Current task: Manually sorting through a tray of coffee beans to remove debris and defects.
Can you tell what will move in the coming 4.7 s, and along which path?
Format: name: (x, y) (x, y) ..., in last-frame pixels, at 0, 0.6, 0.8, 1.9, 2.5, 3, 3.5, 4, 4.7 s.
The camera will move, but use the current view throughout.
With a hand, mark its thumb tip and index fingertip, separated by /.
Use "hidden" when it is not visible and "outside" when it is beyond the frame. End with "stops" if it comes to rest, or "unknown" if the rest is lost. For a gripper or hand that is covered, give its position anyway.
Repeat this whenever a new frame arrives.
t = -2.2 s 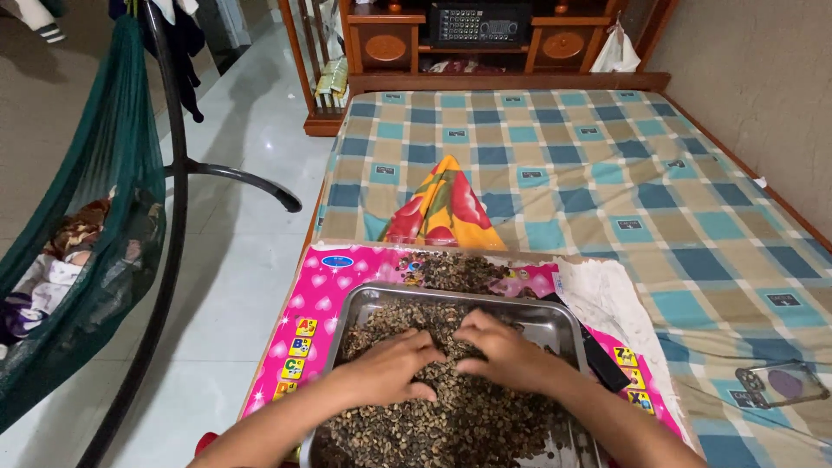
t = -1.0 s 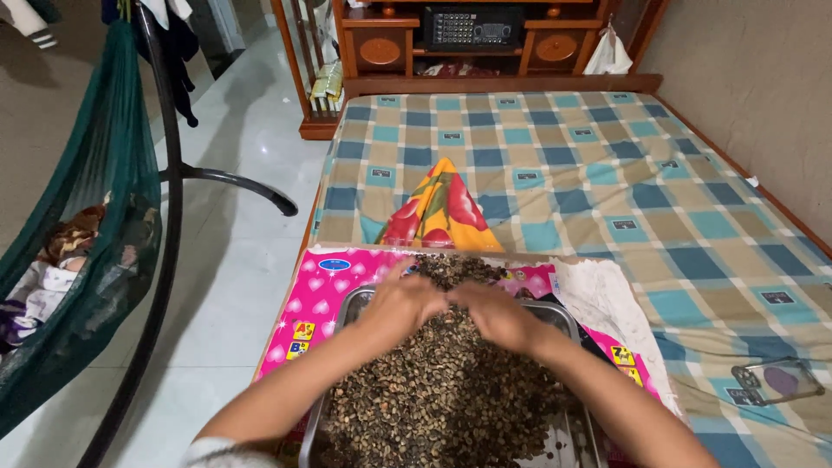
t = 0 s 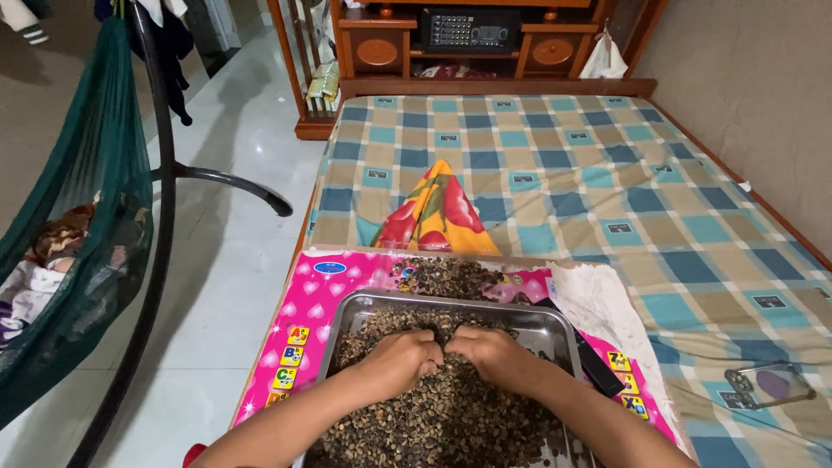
left hand: (424, 359)/(432, 364) (439, 355)/(439, 359) (437, 350)/(440, 358) (413, 363)/(423, 373) (446, 365)/(439, 359) (440, 319)/(443, 333) (435, 326)/(436, 320) (412, 356)/(429, 364) (429, 339)/(439, 336)
right hand: (469, 353)/(451, 353) (467, 350)/(450, 345) (468, 349)/(454, 347) (462, 371)/(461, 371) (458, 358)/(449, 355) (469, 334)/(445, 336) (465, 313)/(465, 306) (477, 356)/(462, 357) (460, 333)/(449, 335)

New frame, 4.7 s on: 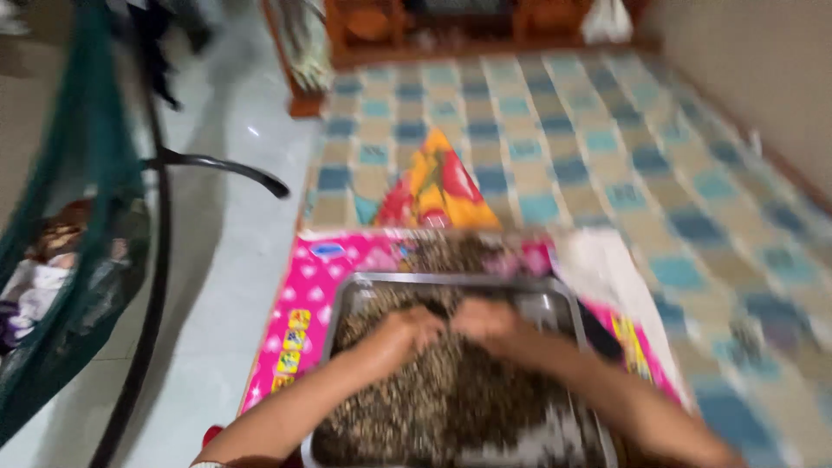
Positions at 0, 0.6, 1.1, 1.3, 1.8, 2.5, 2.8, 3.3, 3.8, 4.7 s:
left hand: (431, 335)/(441, 333) (439, 307)/(448, 307) (447, 334)/(446, 317) (448, 372)/(439, 338) (434, 367)/(439, 356) (434, 344)/(438, 349) (431, 282)/(437, 268) (435, 373)/(437, 367) (447, 358)/(442, 359) (447, 337)/(441, 343)
right hand: (462, 329)/(451, 331) (484, 271)/(462, 259) (461, 361)/(463, 357) (466, 349)/(467, 350) (474, 343)/(465, 342) (473, 315)/(461, 308) (464, 363)/(458, 355) (468, 337)/(456, 341) (484, 303)/(480, 275) (466, 343)/(457, 347)

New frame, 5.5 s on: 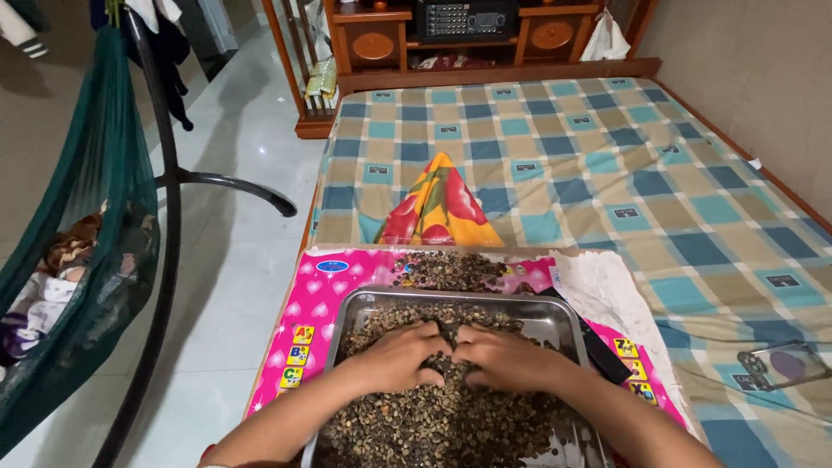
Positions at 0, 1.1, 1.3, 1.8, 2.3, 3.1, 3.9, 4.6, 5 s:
left hand: (440, 383)/(443, 353) (443, 348)/(439, 340) (437, 288)/(439, 281) (448, 363)/(436, 348) (440, 361)/(436, 363) (435, 271)/(437, 266) (436, 352)/(437, 355) (441, 351)/(443, 353) (431, 279)/(436, 276)
right hand: (475, 380)/(462, 368) (457, 330)/(453, 333) (462, 276)/(453, 273) (464, 337)/(459, 329) (463, 355)/(466, 357) (480, 284)/(472, 279) (471, 353)/(467, 355) (471, 352)/(460, 354) (474, 279)/(459, 275)

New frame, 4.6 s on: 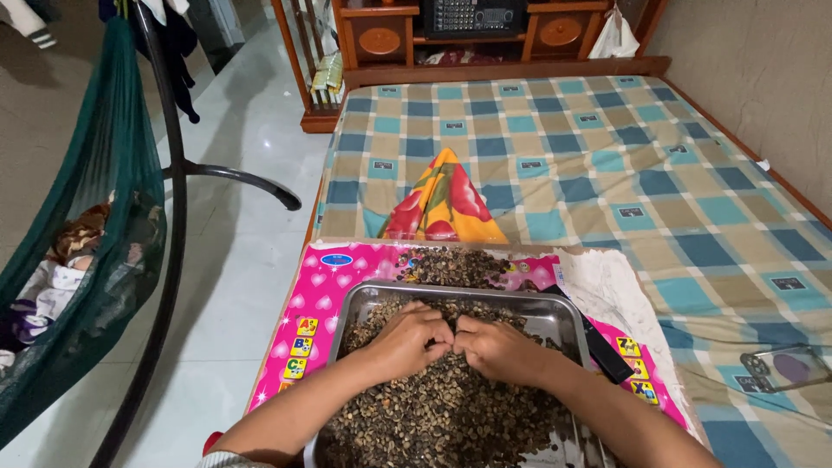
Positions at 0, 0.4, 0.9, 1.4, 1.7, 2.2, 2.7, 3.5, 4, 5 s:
left hand: (443, 348)/(445, 350) (435, 276)/(440, 273) (439, 376)/(439, 345) (451, 345)/(439, 347) (450, 333)/(436, 337) (442, 278)/(438, 270) (440, 358)/(435, 357) (431, 344)/(443, 345) (436, 284)/(437, 284) (427, 342)/(443, 342)
right hand: (473, 349)/(462, 351) (477, 277)/(462, 273) (461, 367)/(462, 346) (460, 348)/(465, 350) (457, 340)/(461, 341) (471, 289)/(462, 273) (467, 359)/(470, 356) (463, 352)/(460, 347) (466, 282)/(463, 277) (472, 335)/(453, 342)

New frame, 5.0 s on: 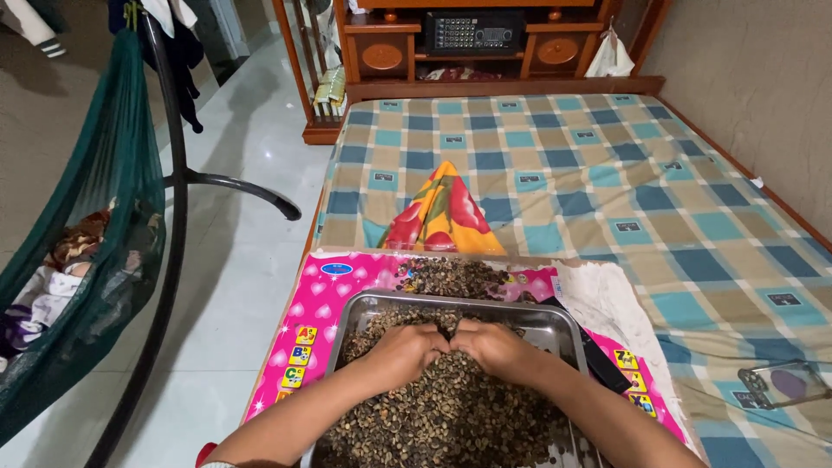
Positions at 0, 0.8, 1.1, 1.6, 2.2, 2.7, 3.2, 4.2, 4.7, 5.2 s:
left hand: (426, 351)/(442, 351) (434, 276)/(433, 276) (435, 350)/(431, 350) (442, 351)/(438, 356) (442, 346)/(442, 351) (434, 289)/(442, 267) (412, 367)/(437, 372) (458, 376)/(442, 378) (429, 296)/(434, 285) (435, 361)/(440, 363)
right hand: (471, 345)/(452, 352) (471, 286)/(458, 273) (463, 341)/(462, 327) (460, 359)/(464, 364) (455, 368)/(463, 369) (476, 297)/(460, 274) (467, 375)/(470, 373) (467, 346)/(450, 349) (498, 318)/(491, 297) (481, 357)/(474, 351)

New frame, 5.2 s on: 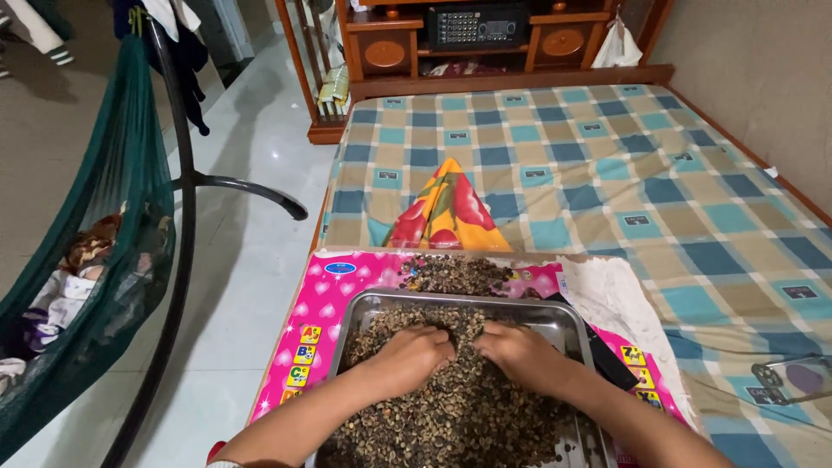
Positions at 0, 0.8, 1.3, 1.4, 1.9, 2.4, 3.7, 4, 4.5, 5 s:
black remote control: (605, 356) (591, 337) (586, 330) (585, 326) (590, 320) (620, 337) (633, 345) (632, 347) (632, 347) (717, 341)
left hand: (439, 358)/(444, 359) (427, 272)/(434, 254) (430, 346)/(431, 335) (428, 345)/(429, 338) (431, 353)/(428, 349) (431, 356)/(432, 350) (432, 323)/(446, 318) (437, 272)/(446, 261) (448, 399)/(457, 364) (439, 376)/(446, 375)
right hand: (485, 353)/(478, 347) (482, 287)/(467, 255) (590, 334)/(588, 310) (590, 341)/(590, 314) (592, 350)/(602, 312) (627, 298)/(605, 298) (628, 317)/(625, 303) (626, 320)/(624, 305) (629, 324)/(624, 302) (716, 312)/(715, 300)

